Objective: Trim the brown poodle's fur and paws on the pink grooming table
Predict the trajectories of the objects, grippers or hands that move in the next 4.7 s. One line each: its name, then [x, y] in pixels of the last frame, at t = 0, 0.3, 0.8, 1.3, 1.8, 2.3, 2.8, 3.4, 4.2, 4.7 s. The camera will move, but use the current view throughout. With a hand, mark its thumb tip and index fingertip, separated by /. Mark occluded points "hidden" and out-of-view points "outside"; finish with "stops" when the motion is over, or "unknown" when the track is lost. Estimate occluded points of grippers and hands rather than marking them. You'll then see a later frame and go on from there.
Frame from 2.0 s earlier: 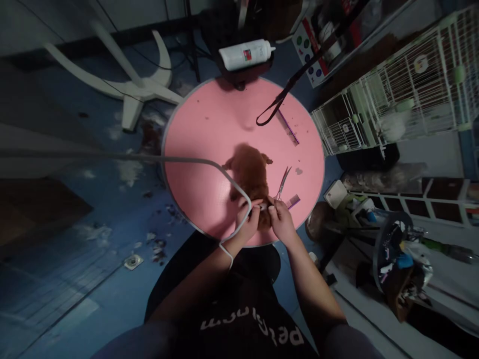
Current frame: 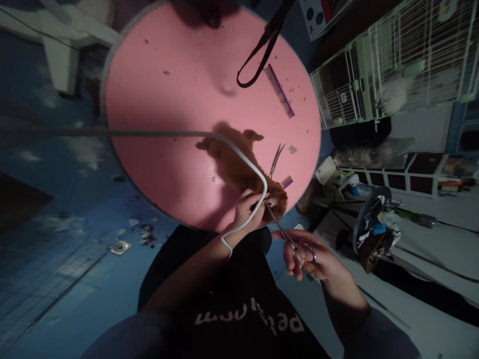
brown poodle: [240, 165] [240, 165] [239, 165] [237, 163] [238, 164] [238, 164] [238, 163] [236, 162] [238, 157] [244, 154]
straight steel grooming scissors: [288, 240] [289, 235] [287, 233] [300, 235] [285, 229] [290, 228] [292, 228] [284, 220] [287, 227] [287, 222]
left hand: [261, 199]/[269, 195] [259, 201]/[269, 194] [259, 200]/[269, 194] [259, 198]/[268, 192] [258, 198]/[267, 192] [262, 197]/[270, 191] [262, 196]/[269, 189] [261, 196]/[265, 188] [260, 193]/[267, 185] [264, 193]/[269, 185]
right hand: [299, 253]/[275, 238] [303, 246]/[276, 235] [294, 245]/[274, 229] [312, 248]/[285, 232] [290, 238]/[272, 228] [300, 239]/[279, 229] [304, 236]/[283, 229] [299, 219]/[274, 220] [301, 232]/[279, 227] [302, 222]/[277, 221]

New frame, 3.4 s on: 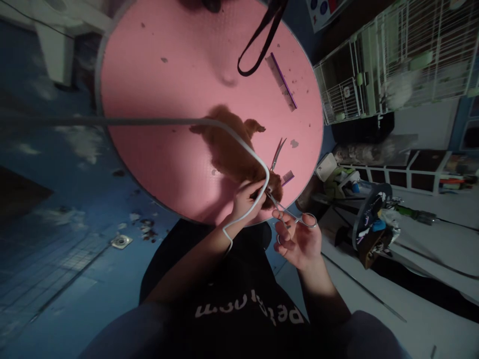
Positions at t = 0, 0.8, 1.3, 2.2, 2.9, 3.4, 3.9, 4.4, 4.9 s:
brown poodle: [237, 155] [238, 149] [245, 146] [247, 146] [247, 146] [247, 145] [250, 152] [246, 150] [243, 147]
straight steel grooming scissors: [285, 213] [288, 220] [287, 215] [292, 218] [288, 216] [294, 216] [324, 219] [282, 175] [279, 176]
right hand: [300, 213]/[274, 213] [302, 225]/[280, 219] [303, 215]/[278, 214] [309, 216]/[282, 216] [301, 218]/[278, 212] [312, 228]/[282, 215] [294, 219]/[290, 213] [265, 176]/[269, 181] [262, 174]/[264, 180]

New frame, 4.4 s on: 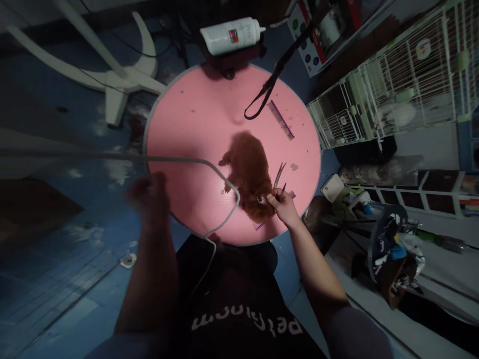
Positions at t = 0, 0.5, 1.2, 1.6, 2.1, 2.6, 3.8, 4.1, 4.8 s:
straight steel grooming scissors: [281, 194] [280, 195] [270, 204] [263, 195] [271, 190] [300, 247] [292, 229] [294, 232] [297, 231]
right hand: [266, 195]/[271, 200] [264, 193]/[266, 199] [266, 207]/[262, 213] [259, 200]/[256, 204] [269, 194]/[269, 202] [314, 255]/[288, 253] [300, 235]/[284, 240] [302, 240]/[288, 238] [309, 232]/[291, 237]

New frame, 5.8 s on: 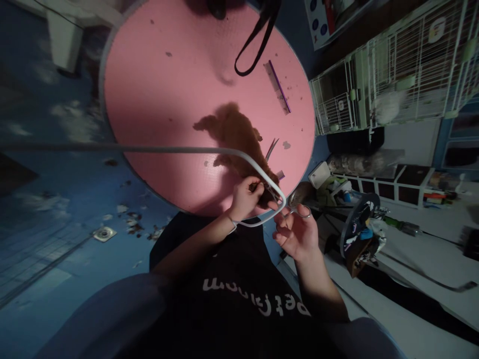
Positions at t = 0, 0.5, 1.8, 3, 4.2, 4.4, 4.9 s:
brown poodle: [238, 146] [238, 145] [237, 153] [243, 145] [242, 139] [244, 138] [246, 135]
straight steel grooming scissors: [285, 209] [285, 212] [264, 194] hidden [248, 174] [246, 179] [228, 197]
left hand: [261, 185]/[261, 185] [261, 185]/[261, 184] [232, 162]/[228, 164] [221, 152]/[214, 148] [233, 167]/[236, 159] stops
right hand: [295, 204]/[277, 207] [294, 206]/[279, 206] [252, 187]/[252, 195] unknown

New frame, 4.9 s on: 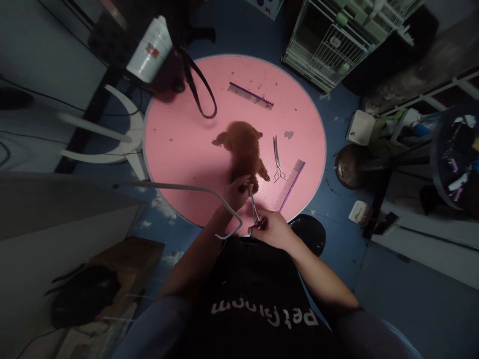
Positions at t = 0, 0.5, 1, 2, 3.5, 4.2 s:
straight steel grooming scissors: [255, 211] [256, 208] [260, 213] [267, 204] [261, 204] [263, 210]
right hand: [248, 230]/[255, 228] [254, 223]/[257, 224] [255, 229]/[266, 229] [274, 207]/[260, 206] [256, 217]/[264, 219] [260, 221]/[265, 222]

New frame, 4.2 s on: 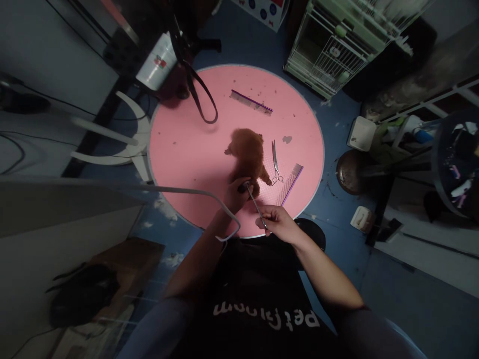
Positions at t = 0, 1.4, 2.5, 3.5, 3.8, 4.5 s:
straight steel grooming scissors: [259, 211] [258, 206] [267, 206] [269, 207] stops
right hand: [255, 222]/[260, 223] [253, 217]/[260, 219] [275, 206]/[261, 211] [275, 209]/[264, 209] [280, 208]/[266, 213] [277, 211]/[266, 210]

